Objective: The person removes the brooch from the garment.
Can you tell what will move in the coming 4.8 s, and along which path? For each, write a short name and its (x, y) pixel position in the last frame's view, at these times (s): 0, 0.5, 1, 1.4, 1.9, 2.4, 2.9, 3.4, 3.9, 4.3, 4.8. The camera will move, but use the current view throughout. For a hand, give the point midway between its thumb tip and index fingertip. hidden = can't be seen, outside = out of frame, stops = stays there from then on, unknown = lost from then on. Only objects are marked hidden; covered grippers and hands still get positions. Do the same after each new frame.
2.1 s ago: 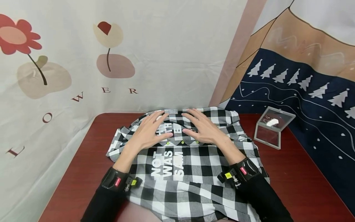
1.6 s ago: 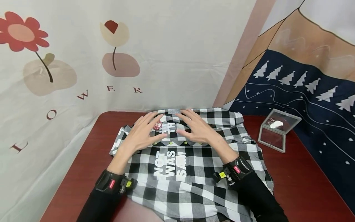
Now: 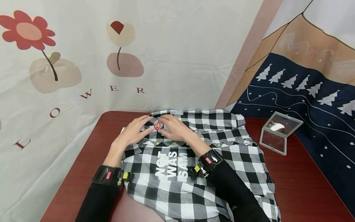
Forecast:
left hand: (152, 123) (154, 124) (155, 125) (156, 125) (156, 123) (158, 123) stops

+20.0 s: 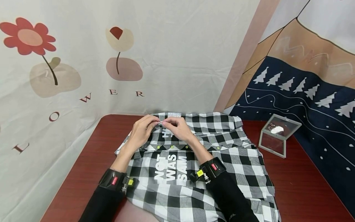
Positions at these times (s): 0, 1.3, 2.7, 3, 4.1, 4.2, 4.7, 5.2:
round red and white brooch: (161, 123) (161, 121) (164, 119) (166, 118) (178, 110) (180, 111) (189, 115) (195, 116)
left hand: (159, 122) (159, 126) (156, 126) (155, 126) (158, 126) (158, 126) (161, 131) (162, 134)
right hand: (163, 124) (163, 122) (165, 121) (168, 120) (181, 112) (183, 113) (191, 117) (197, 118)

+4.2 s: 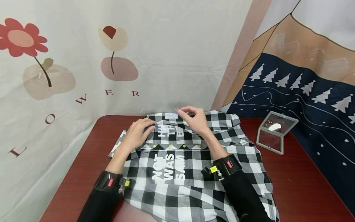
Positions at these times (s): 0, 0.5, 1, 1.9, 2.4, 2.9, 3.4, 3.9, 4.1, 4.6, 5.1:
round red and white brooch: (177, 110) (186, 114) (191, 115) (195, 116) (196, 116) (197, 118) (195, 122) (194, 126) (194, 126) (194, 126) (191, 118)
left hand: (155, 126) (158, 131) (159, 134) (160, 129) (166, 114) (183, 112) (191, 119) (192, 124) (192, 124) (191, 123) (187, 117)
right hand: (179, 112) (188, 116) (193, 117) (197, 118) (199, 118) (200, 119) (200, 122) (197, 125) (197, 126) (197, 124) (200, 116)

